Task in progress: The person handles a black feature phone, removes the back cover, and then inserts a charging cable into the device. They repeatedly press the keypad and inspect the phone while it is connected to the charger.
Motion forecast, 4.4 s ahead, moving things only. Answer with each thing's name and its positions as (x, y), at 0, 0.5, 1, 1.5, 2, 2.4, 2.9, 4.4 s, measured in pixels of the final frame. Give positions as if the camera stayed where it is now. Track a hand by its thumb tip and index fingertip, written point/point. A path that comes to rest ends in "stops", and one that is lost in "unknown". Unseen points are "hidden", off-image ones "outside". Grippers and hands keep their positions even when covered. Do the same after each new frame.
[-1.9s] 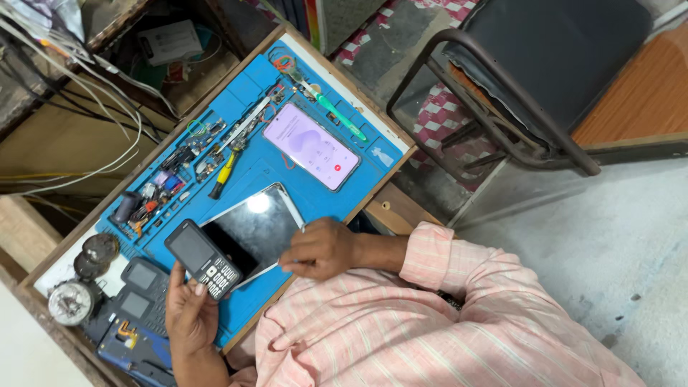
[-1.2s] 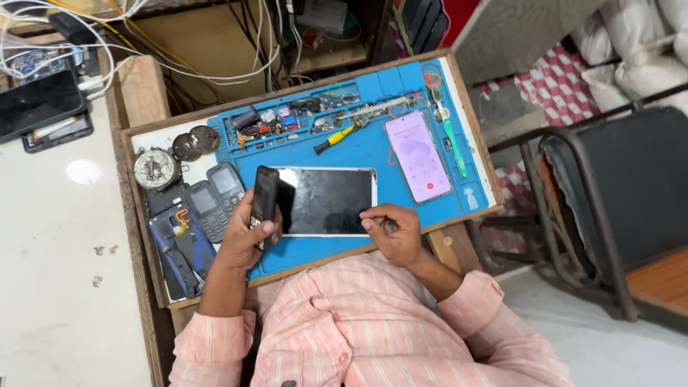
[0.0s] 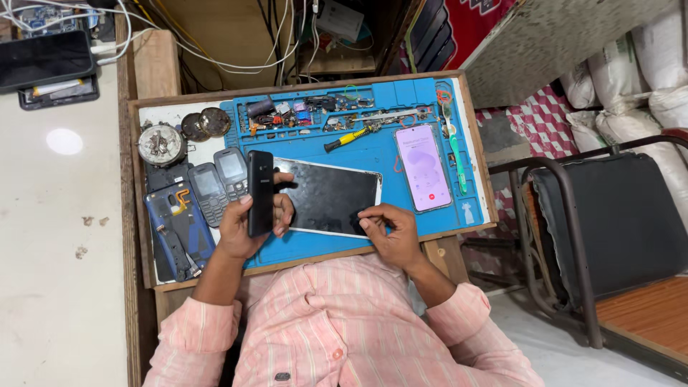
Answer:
black Samsung feature phone: (259, 193) (261, 193) (277, 196) (295, 191) (299, 185) (299, 184) (299, 182) (298, 177)
left hand: (247, 196)/(290, 176) (248, 197)/(291, 177) (278, 203)/(294, 182) (288, 203)/(290, 172) (293, 210)/(287, 168) (296, 211)/(287, 165) (299, 217)/(286, 166) (298, 212)/(281, 161)
right hand: (362, 221)/(362, 215) (364, 220)/(362, 215) (362, 221)/(360, 216) (351, 227)/(351, 219) (348, 226)/(349, 217) (345, 223)/(348, 217) (346, 217)/(344, 198) (319, 197)/(304, 179)

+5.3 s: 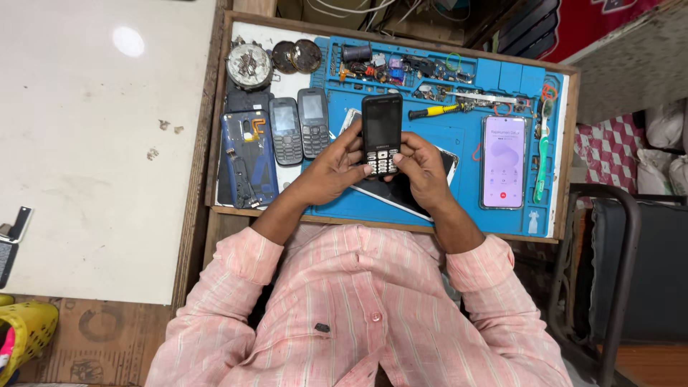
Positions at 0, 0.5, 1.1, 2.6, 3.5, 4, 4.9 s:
black Samsung feature phone: (382, 134) (383, 137) (384, 138) (377, 131) (362, 131) (359, 133) (347, 140)
left hand: (370, 169)/(366, 114) (370, 172)/(370, 117) (369, 173)/(371, 119) (369, 171)/(354, 110) (370, 168)/(351, 110) (367, 163)/(352, 114) (343, 176)/(336, 104)
right hand: (396, 154)/(384, 140) (395, 157)/(384, 140) (396, 158)/(386, 142) (397, 161)/(384, 131) (373, 185)/(379, 136) (375, 183)/(374, 135) (367, 180)/(374, 168)

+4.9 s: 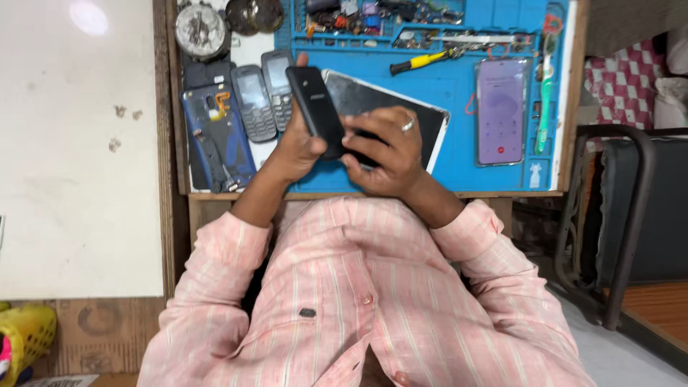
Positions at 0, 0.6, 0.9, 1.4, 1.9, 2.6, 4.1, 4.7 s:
black Samsung feature phone: (315, 111) (317, 114) (318, 110) (316, 107) (318, 107) (319, 109) (320, 106) (331, 136)
black phone back cover: (318, 110) (319, 114) (322, 111) (326, 110) (332, 110) (334, 112) (338, 108) (354, 126)
left hand: (313, 154)/(302, 68) (318, 151)/(305, 67) (325, 154)/(305, 68) (343, 153)/(308, 64) (345, 135)/(311, 69) (350, 154)/(312, 67) (347, 151)/(308, 62) (334, 128)/(319, 74)
right hand: (341, 154)/(347, 141) (345, 150)/(346, 130) (347, 154)/(348, 132) (344, 160)/(337, 123) (349, 159)/(340, 124) (348, 161)/(338, 142) (359, 152)/(346, 134) (367, 139)/(351, 111)

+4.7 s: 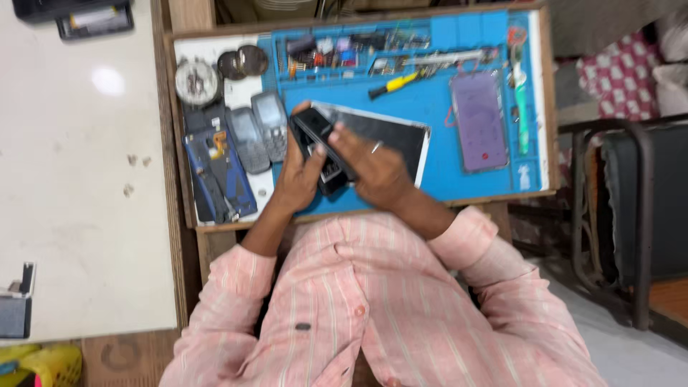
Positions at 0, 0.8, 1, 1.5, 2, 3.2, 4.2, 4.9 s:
black Samsung feature phone: (319, 157) (305, 145) (304, 147) (308, 142) (320, 151) (310, 144) stops
black phone back cover: (327, 142) (364, 140) (341, 141) stops
Samsung phone battery: hidden (310, 156) (308, 156) (311, 157) (315, 148) (416, 127) (383, 152) (369, 150)
left hand: (322, 150)/(304, 103) (272, 124)/(322, 115) (266, 128)/(304, 102) (273, 144)/(309, 108) (294, 134)/(319, 124) (275, 126)/(327, 129) (282, 127)/(329, 132) (270, 131)/(328, 129)
right hand: (353, 156)/(333, 132) (395, 145)/(407, 106) (381, 137)/(401, 109) (318, 179)/(320, 172) (323, 152)/(327, 139) (417, 134)/(418, 119) (381, 156)/(385, 144) (378, 156)/(371, 142)

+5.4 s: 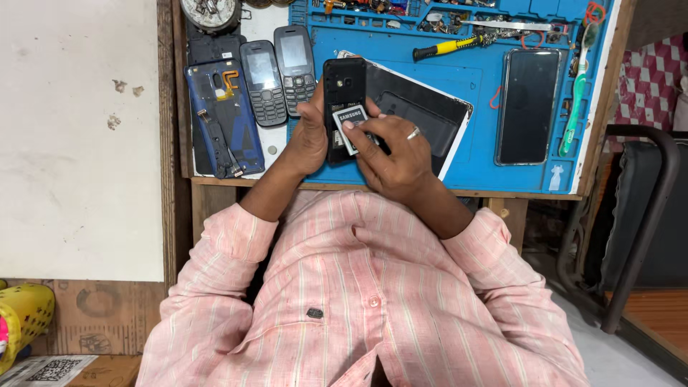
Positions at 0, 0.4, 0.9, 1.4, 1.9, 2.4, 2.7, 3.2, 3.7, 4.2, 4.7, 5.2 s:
black Samsung feature phone: (344, 105) (350, 109) (362, 116) (345, 71) (345, 75) (345, 83) (375, 75) (371, 98) (378, 112) (389, 109) (397, 116) (397, 118)
black phone back cover: (421, 120) (421, 120) (477, 107) (528, 94) (587, 91) (559, 94) (479, 79) (442, 102) (414, 116) (424, 107) (421, 116) (408, 119)
Samsung phone battery: (353, 128) (352, 129) (359, 134) (346, 84) (346, 90) hidden hidden hidden hidden hidden hidden hidden
left hand: (298, 111)/(356, 66) (309, 117)/(363, 74) (330, 129)/(370, 78) (361, 93)/(368, 66) (360, 86)/(358, 26) (348, 75)/(346, 47) (373, 70)/(371, 36) (368, 97)/(369, 70) (372, 143)/(398, 118) (379, 142)/(412, 121) (393, 148)/(403, 142) (403, 143)/(403, 143)
right hand: (357, 145)/(344, 124) (347, 158)/(352, 123) (353, 145)/(386, 61) (431, 133)/(448, 88) (481, 106)/(484, 84) (412, 110)/(438, 47) (393, 121)/(421, 41) (374, 159)/(412, 55) (364, 172)/(419, 59) (421, 73)/(401, 70) (417, 98)/(404, 82) (407, 94)/(401, 85)

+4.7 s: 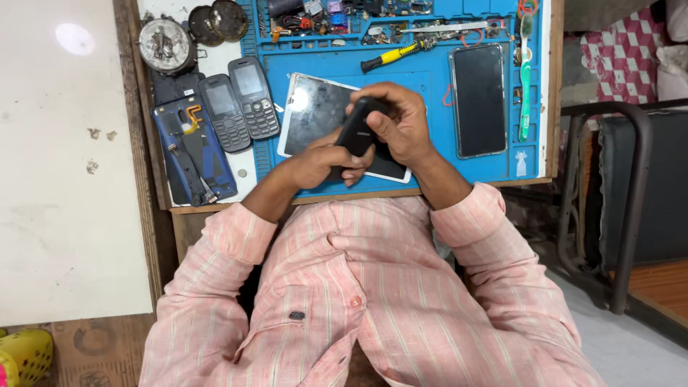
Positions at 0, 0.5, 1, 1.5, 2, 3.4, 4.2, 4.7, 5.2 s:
left hand: (359, 160)/(369, 154) (368, 154)/(370, 154) (366, 153)/(375, 145) (369, 154)/(380, 137) (367, 154)/(377, 145) (371, 151)/(389, 118) stops
right hand: (372, 113)/(360, 100) (363, 111)/(359, 103) (351, 121)/(348, 93) (355, 118)/(354, 90) (353, 118)/(353, 87) (497, 156)/(557, 50) (536, 75)/(567, 34) (511, 84)/(565, 39) (495, 107)/(567, 40)

